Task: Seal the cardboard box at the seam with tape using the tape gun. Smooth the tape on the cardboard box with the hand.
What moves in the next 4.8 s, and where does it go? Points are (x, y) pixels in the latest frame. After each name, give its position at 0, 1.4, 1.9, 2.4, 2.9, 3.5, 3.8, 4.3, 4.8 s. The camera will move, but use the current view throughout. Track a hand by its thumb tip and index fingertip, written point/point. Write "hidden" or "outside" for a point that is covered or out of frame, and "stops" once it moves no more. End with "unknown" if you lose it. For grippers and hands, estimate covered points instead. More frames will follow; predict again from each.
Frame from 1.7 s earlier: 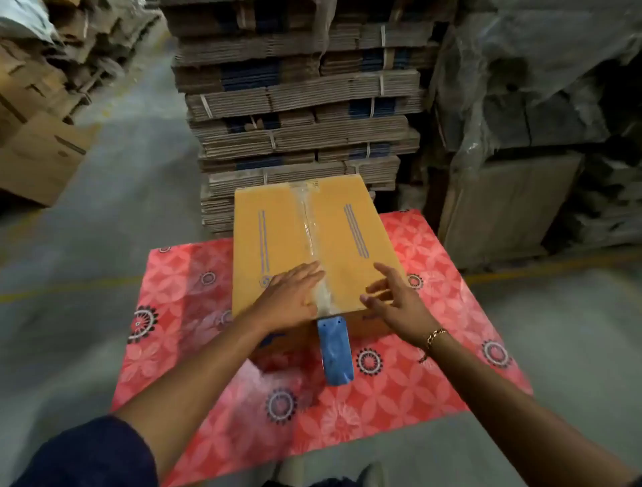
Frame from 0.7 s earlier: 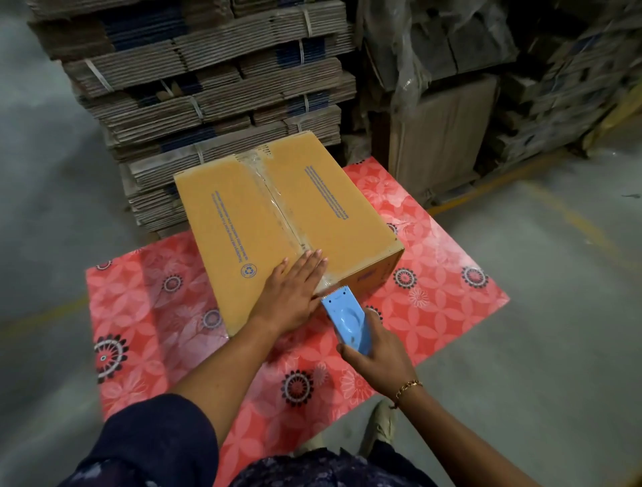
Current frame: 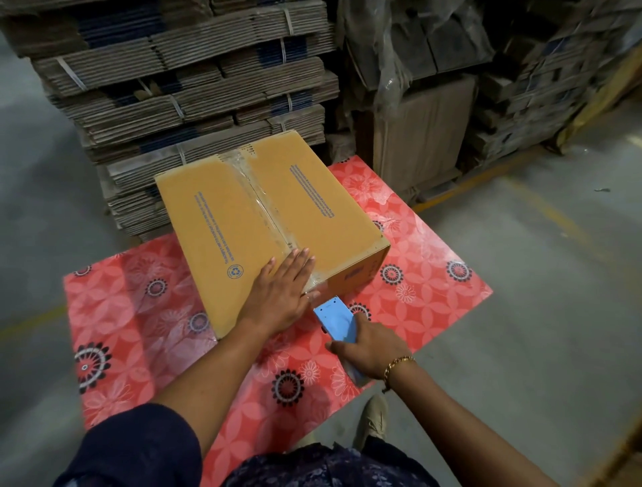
blue tape gun with tape roll: (341, 331) (341, 355) stops
left hand: (314, 289)/(308, 256) (310, 290)/(308, 255) (307, 293)/(310, 259) (301, 298)/(317, 288) (298, 304)/(311, 290) (318, 288)/(295, 256) (301, 309)/(295, 257) (317, 285)/(283, 258) (302, 308)/(282, 259)
right hand: (328, 340)/(354, 330) (328, 289)/(325, 293) (326, 295)/(330, 300) (325, 292)/(329, 300) (324, 291)/(327, 295) (344, 294)/(348, 298) (331, 283)/(330, 243) (338, 280)/(327, 233) (319, 283)/(307, 240)

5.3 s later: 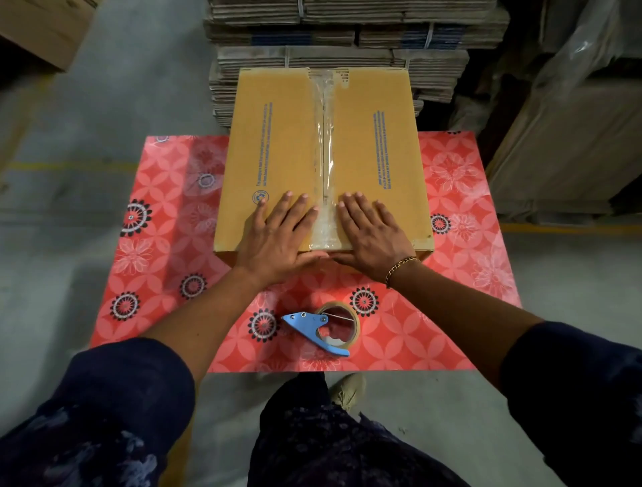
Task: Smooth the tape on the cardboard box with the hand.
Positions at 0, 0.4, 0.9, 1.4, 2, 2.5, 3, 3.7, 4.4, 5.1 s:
brown cardboard box: (324, 166) (324, 166) (324, 166) (324, 166) (324, 166) (324, 166) (324, 166) (324, 166) (266, 173) (192, 178)
left hand: (325, 252)/(310, 208) (307, 267)/(310, 208) (309, 265)/(309, 207) (327, 251)/(310, 206) (318, 269)/(311, 208) (306, 268)/(310, 209) (322, 257)/(309, 207) (272, 227)/(244, 198) (179, 221)/(174, 219) (111, 231)/(85, 222)
right hand: (330, 254)/(345, 205) (337, 261)/(343, 203) (322, 258)/(343, 203) (331, 258)/(343, 202) (326, 251)/(342, 203) (334, 254)/(341, 204) (328, 255)/(342, 205) (379, 236)/(408, 199) (330, 210)/(350, 209) (262, 217)/(277, 216)

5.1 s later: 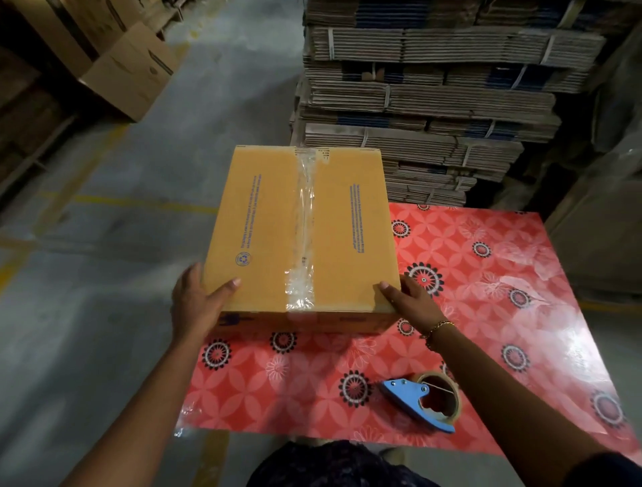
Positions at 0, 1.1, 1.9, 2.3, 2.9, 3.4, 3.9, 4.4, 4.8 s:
blue tape gun with tape roll: (424, 401) (439, 367) (509, 257) (524, 247) (457, 230) (394, 237) (386, 256) stops
left hand: (238, 282)/(209, 271) (383, 295)/(376, 288) (502, 255)/(551, 266) (514, 249)/(559, 267) (454, 227)/(477, 238) (394, 237)/(398, 236) (377, 249)/(379, 244) (353, 259)/(346, 240) (373, 309)/(379, 299)
right hand: (382, 284)/(387, 282) (464, 370)/(468, 368) (608, 324)/(577, 329) (572, 322)/(547, 341) (514, 324)/(510, 345) (433, 315)/(442, 342) (403, 318)/(399, 330) (391, 315)/(386, 329) (391, 316)/(380, 326)

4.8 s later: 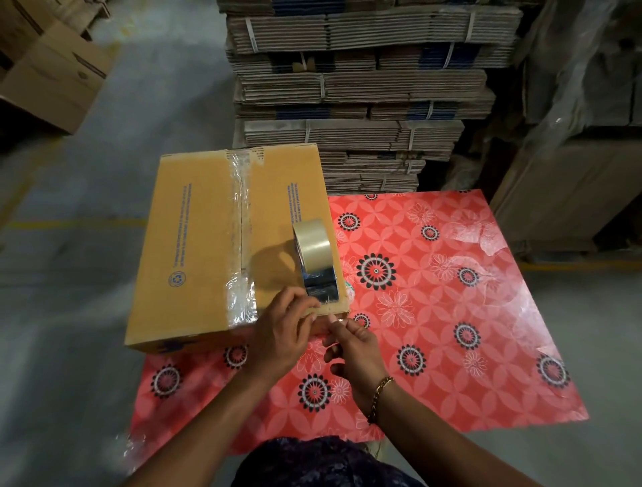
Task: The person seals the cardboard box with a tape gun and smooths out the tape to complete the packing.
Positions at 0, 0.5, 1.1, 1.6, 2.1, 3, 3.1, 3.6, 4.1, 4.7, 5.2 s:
left hand: (312, 314)/(317, 303) (316, 312)/(316, 312) (318, 314)/(311, 291) (319, 311)/(318, 314) (322, 307)/(316, 313) (325, 299)/(317, 310) (326, 300)/(318, 310) (318, 290)/(333, 316) (318, 298)/(333, 316) (320, 301)/(330, 320) (324, 309)/(325, 333)
right hand: (329, 319)/(320, 331) (357, 317)/(356, 303) (345, 309)/(341, 309) (343, 312)/(343, 288) (347, 301)/(348, 306) (329, 295)/(335, 314) (328, 297)/(332, 313) (326, 298)/(330, 311) (322, 296)/(329, 319) (331, 299)/(335, 319) (335, 304)/(344, 321)

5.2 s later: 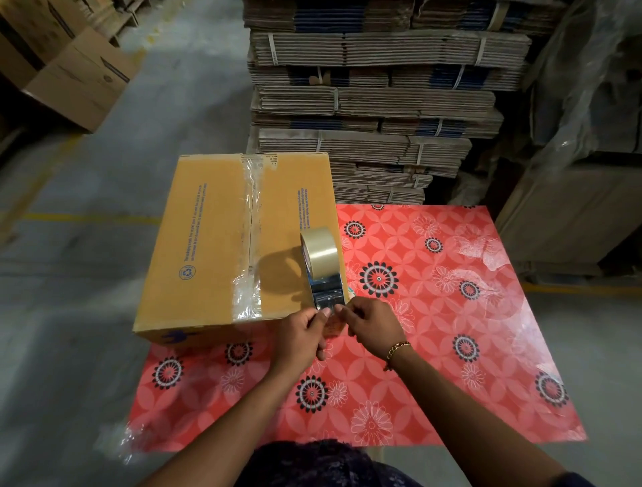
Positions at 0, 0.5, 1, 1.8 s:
blue tape gun with tape roll: (323, 266) (320, 266) (343, 262) (473, 281)
left hand: (326, 309)/(325, 332) (310, 328)/(310, 335) (318, 272)/(317, 271) (384, 281)/(366, 279)
right hand: (337, 305)/(345, 323) (334, 286)/(348, 264) (335, 280)/(356, 263) (463, 287)/(458, 289)

